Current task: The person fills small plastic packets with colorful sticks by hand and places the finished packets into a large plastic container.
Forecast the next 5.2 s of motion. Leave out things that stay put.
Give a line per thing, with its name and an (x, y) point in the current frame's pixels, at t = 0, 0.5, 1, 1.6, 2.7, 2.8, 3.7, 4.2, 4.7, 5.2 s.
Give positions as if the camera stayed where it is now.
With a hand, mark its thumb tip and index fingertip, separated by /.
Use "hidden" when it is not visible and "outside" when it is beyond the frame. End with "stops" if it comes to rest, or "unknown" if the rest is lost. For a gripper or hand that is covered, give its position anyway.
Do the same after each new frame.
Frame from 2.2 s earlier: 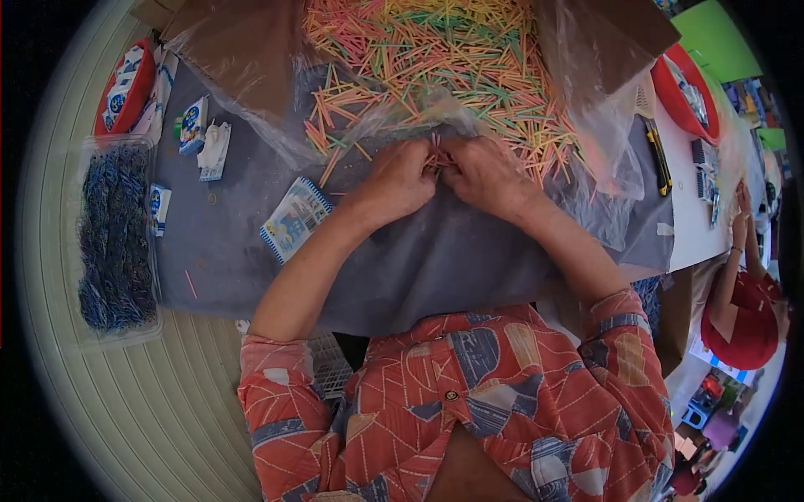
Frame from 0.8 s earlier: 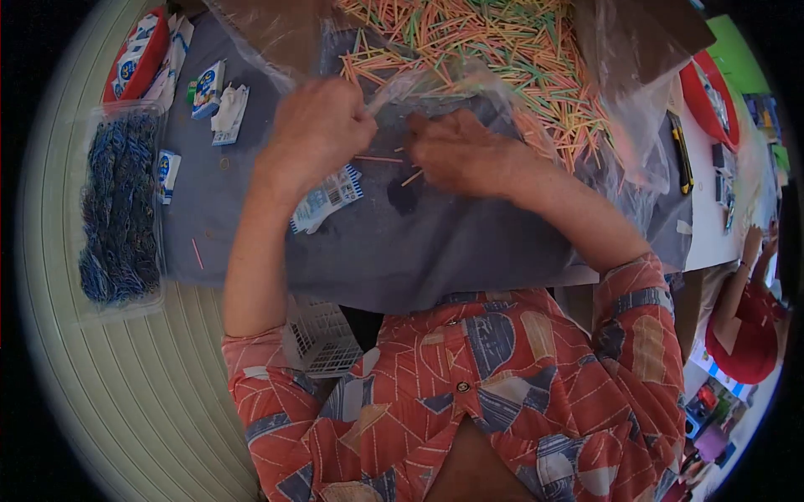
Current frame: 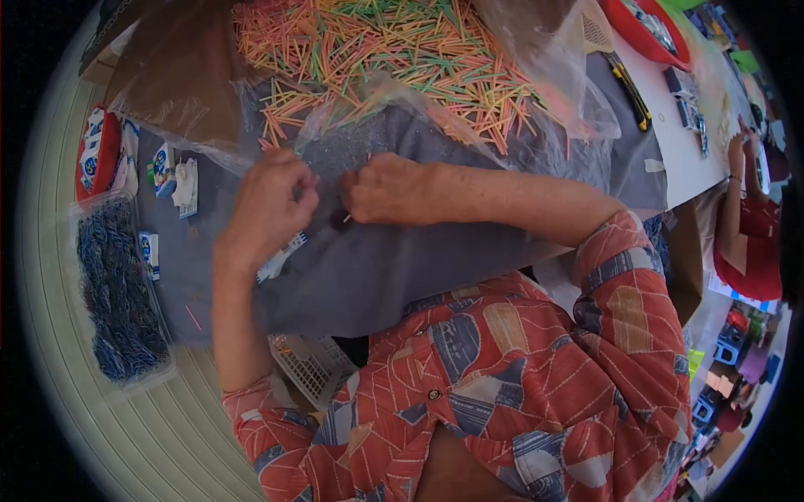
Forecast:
clear plastic liner bag of colorful sticks: (383, 75) (386, 64) (395, 60) (323, 25) (335, 56) (335, 56) (345, 64) (345, 60) (322, 55) (314, 28)
few stray yellow and green sticks: hidden hidden hidden (361, 115) (367, 143) (379, 149) hidden hidden hidden hidden
left hand: (308, 195)/(304, 182) (278, 176)/(276, 152) (261, 182)/(264, 172) (166, 70)/(169, 62) (283, 163)/(283, 148) (282, 166)/(281, 145) (275, 138)/(287, 100) (290, 162)/(296, 145) (325, 209)/(329, 196) (245, 154)/(239, 150)
right hand: (373, 201)/(376, 199) (562, 126)/(551, 69) (604, 135)/(589, 103) outside (382, 130)/(362, 127) (405, 141)/(391, 137) (421, 141)/(411, 135) (426, 144)/(416, 142) (445, 154)/(441, 149) outside

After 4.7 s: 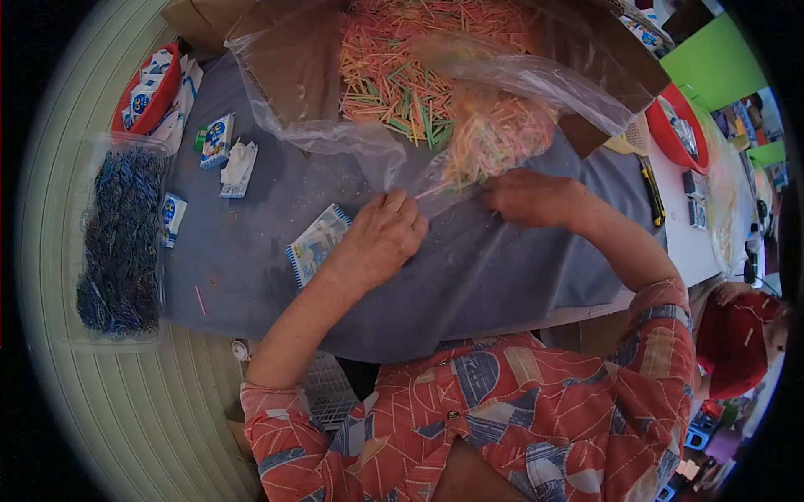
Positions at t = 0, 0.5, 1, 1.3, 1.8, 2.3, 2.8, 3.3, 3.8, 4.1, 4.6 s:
large cardboard box: (440, 50) (440, 50) (447, 26) (448, 32) (457, 53) (479, 64) (463, 59) stops
clear plastic liner bag of colorful sticks: (433, 100) (446, 77) (451, 66) (446, 73) (459, 94) (459, 122) (454, 114) (481, 60) (475, 106) (464, 108) (445, 111)
left hand: (404, 234)/(411, 224) (360, 158)/(359, 152) (309, 116)/(314, 102) (299, 105)/(301, 104) (293, 90)/(294, 89) (315, 204)/(312, 199) (367, 186)/(383, 147) (376, 34)/(383, 22) (393, 81)/(404, 85) (412, 200)/(420, 191) (368, 237)/(364, 220)
right hand: (506, 215)/(504, 210) (561, 94)/(595, 52) (595, 109)/(595, 101) (596, 104)/(597, 93) (634, 101)/(631, 92) (639, 167)/(668, 149) (531, 163)/(522, 124) (608, 32)/(602, 12) (570, 126)/(602, 69) (485, 170)/(436, 127) (555, 132)/(548, 122)

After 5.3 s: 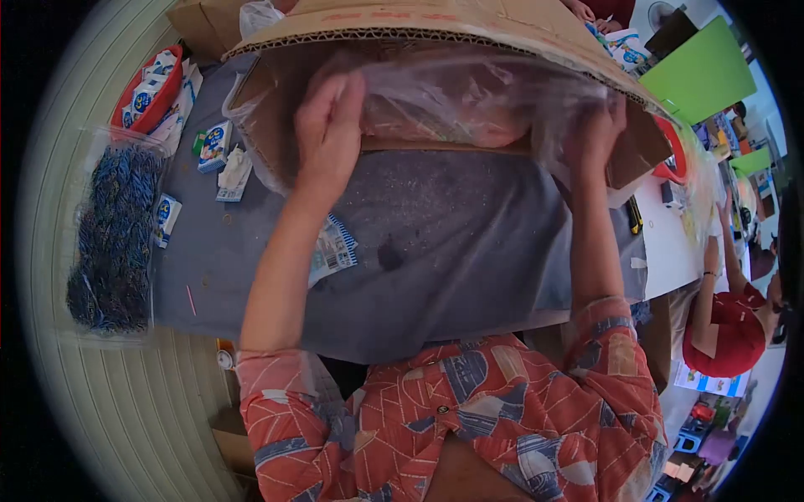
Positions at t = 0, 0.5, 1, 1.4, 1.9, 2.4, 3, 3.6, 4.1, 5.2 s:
large cardboard box: (446, 69) (446, 69) (446, 69) (446, 69) (446, 69) (446, 69) (441, 42) (479, 78) (471, 70) (469, 48)
clear plastic liner bag of colorful sticks: (446, 103) (441, 167) (445, 163) (453, 152) (435, 155) (445, 153) stops
stack of empty blue-and-white packets: (332, 248) (332, 248) (332, 248) (309, 276) (248, 297) (356, 224) (344, 231) stops
pale yellow basket of yellow sticks: hidden hidden hidden hidden hidden hidden hidden (651, 142) (651, 142) (623, 98)
left hand: (360, 84)/(364, 84) (376, 324)/(369, 314) (280, 269)/(255, 233) (317, 278)/(312, 241) (267, 317)/(254, 288) (360, 252)/(322, 214) (362, 34)/outside (373, 4)/outside (337, 20)/outside (353, 23)/outside
right hand: (592, 89)/(591, 78) (609, 282)/(608, 278) (479, 282)/(451, 268) (377, 288)/(346, 227) (359, 308)/(324, 262) (496, 267)/(485, 232) (528, 25)/outside (535, 35)/(540, 18) (549, 65)/(560, 59) (631, 135)/(633, 140)

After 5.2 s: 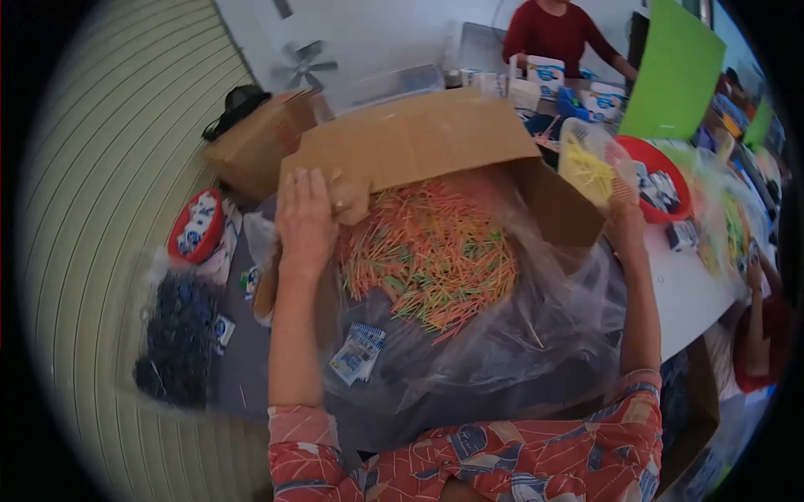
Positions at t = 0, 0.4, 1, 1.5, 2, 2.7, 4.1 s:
large cardboard box: (427, 188) (419, 188) (414, 187) (414, 187) (414, 187) (414, 187) (401, 198)
pale yellow basket of yellow sticks: (594, 166) (478, 50) (414, 76) (427, 68) (604, 86) hidden hidden
left hand: (322, 206)/(313, 169) (333, 188)/(319, 169) (389, 346)/(387, 322) (372, 404)/(371, 393) (382, 416)/(381, 407) (379, 414)/(382, 409) (207, 238)/(207, 241)
right hand: (604, 206)/(608, 209) (519, 81)/(530, 78) (470, 108)/(452, 72) (480, 106)/(476, 87) (622, 118)/(619, 108) (597, 246)/(593, 236) (398, 185)/(371, 136)

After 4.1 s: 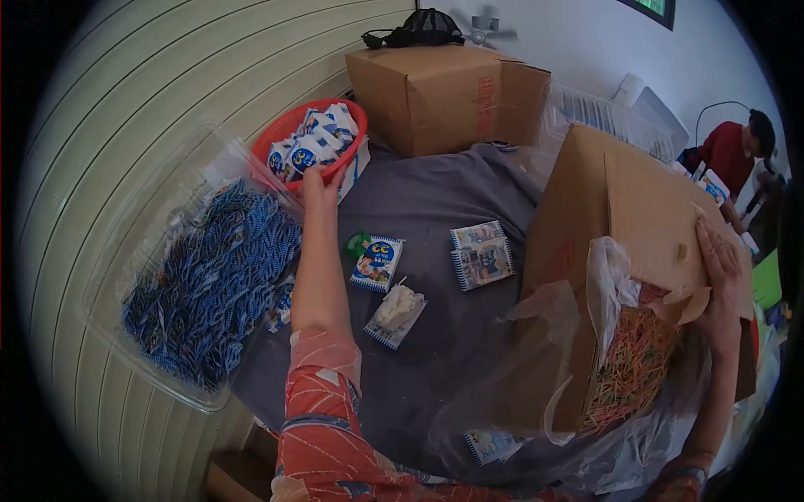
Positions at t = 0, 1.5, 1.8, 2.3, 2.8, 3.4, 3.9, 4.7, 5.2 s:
large cardboard box: (634, 276) (666, 295) (672, 299) (671, 312) (644, 296) (631, 292) (649, 304) (653, 352) (653, 352)
clear plastic liner bag of colorful sticks: (622, 370) (622, 370) (622, 370) (622, 370) (622, 370) (622, 370) (622, 370) (622, 370) (605, 413)
red bowl of blue-and-white packets: (310, 144) (704, 156) (711, 175) (721, 178) (696, 179) (696, 179) (696, 179) hidden hidden
left hand: (322, 164)/(314, 167) (722, 193)/(701, 171) (744, 170)/(704, 173) (736, 232)/(700, 99) (233, 412)/(222, 397) (302, 290)/(302, 273) (300, 280)/(301, 263) (518, 431)/(517, 412) outside/(528, 482)
right hand: (686, 285)/(703, 223) (698, 276)/(704, 255) (702, 284)/(707, 271) (705, 309)/(719, 280) (712, 277)/(713, 260) (698, 276)/(696, 264) (694, 284)/(695, 273) (608, 400)/(608, 391) (614, 484)/(623, 465)

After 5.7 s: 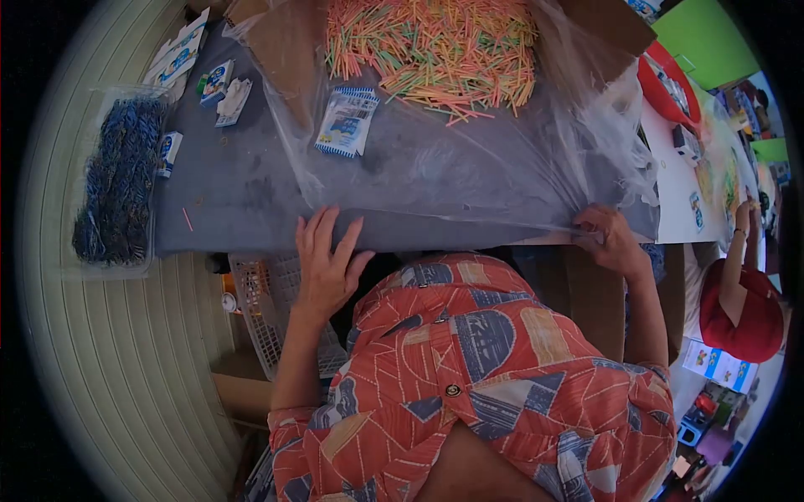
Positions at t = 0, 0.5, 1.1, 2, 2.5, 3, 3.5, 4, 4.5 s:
clear plastic liner bag of colorful sticks: (440, 100) (433, 67) stops
stack of empty blue-and-white packets: (347, 122) (351, 109) (348, 119) (346, 108) (344, 106) (312, 107) stops
handful of colorful sticks: hidden hidden hidden (439, 64) (429, 62) (455, 11) (471, 3) (429, 15) (391, 42)
single blue-and-white packet: hidden hidden hidden hidden (345, 119) (388, 77) (378, 87) (398, 79) (406, 89)
left hand: (364, 251)/(358, 221) (372, 138)/(358, 123) (354, 136)/(349, 132) (344, 138)/(342, 123) (340, 140)/(335, 136) (386, 99)/(369, 100) (376, 103)/(365, 103) (400, 89)/(392, 82) (419, 94)/(415, 82)
right hand: (584, 238)/(582, 226) (475, 104)/(469, 95) (434, 78)/(426, 66) (419, 73)/(421, 70) (412, 59)/(412, 51) outside/(399, 16) outside (395, 17)/(372, 43) (382, 35)/(365, 47)

